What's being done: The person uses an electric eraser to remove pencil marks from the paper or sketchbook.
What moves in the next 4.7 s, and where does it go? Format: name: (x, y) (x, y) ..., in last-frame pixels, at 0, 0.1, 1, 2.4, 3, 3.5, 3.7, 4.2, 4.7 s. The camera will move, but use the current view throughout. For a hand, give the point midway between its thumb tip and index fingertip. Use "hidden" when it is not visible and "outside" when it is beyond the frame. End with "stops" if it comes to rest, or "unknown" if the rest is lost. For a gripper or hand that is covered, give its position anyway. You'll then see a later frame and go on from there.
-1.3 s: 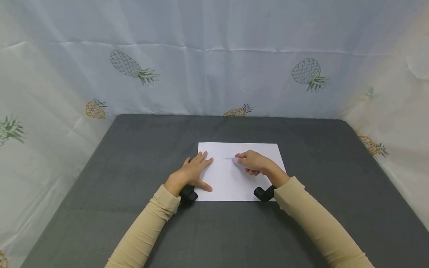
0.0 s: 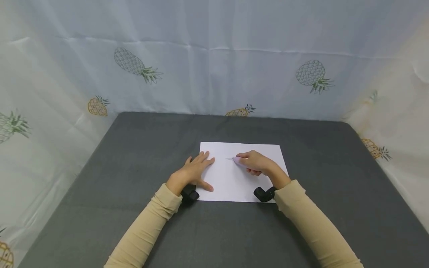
lavender electric eraser: (244, 165) (245, 166) (245, 165) (244, 165) (244, 165) (244, 165) (244, 165) (248, 160) (256, 164)
right hand: (237, 161) (239, 161) (238, 161) (238, 161) (237, 161) (237, 161) (237, 161) (241, 157) (247, 158)

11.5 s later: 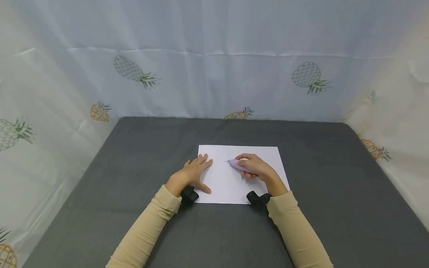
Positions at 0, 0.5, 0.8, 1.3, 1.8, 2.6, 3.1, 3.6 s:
lavender electric eraser: (243, 167) (245, 168) (245, 168) (246, 167) (250, 166) (247, 167) (244, 167) (256, 157)
right hand: (237, 163) (238, 163) (239, 163) (240, 163) (246, 163) (240, 164) (239, 163) (254, 155)

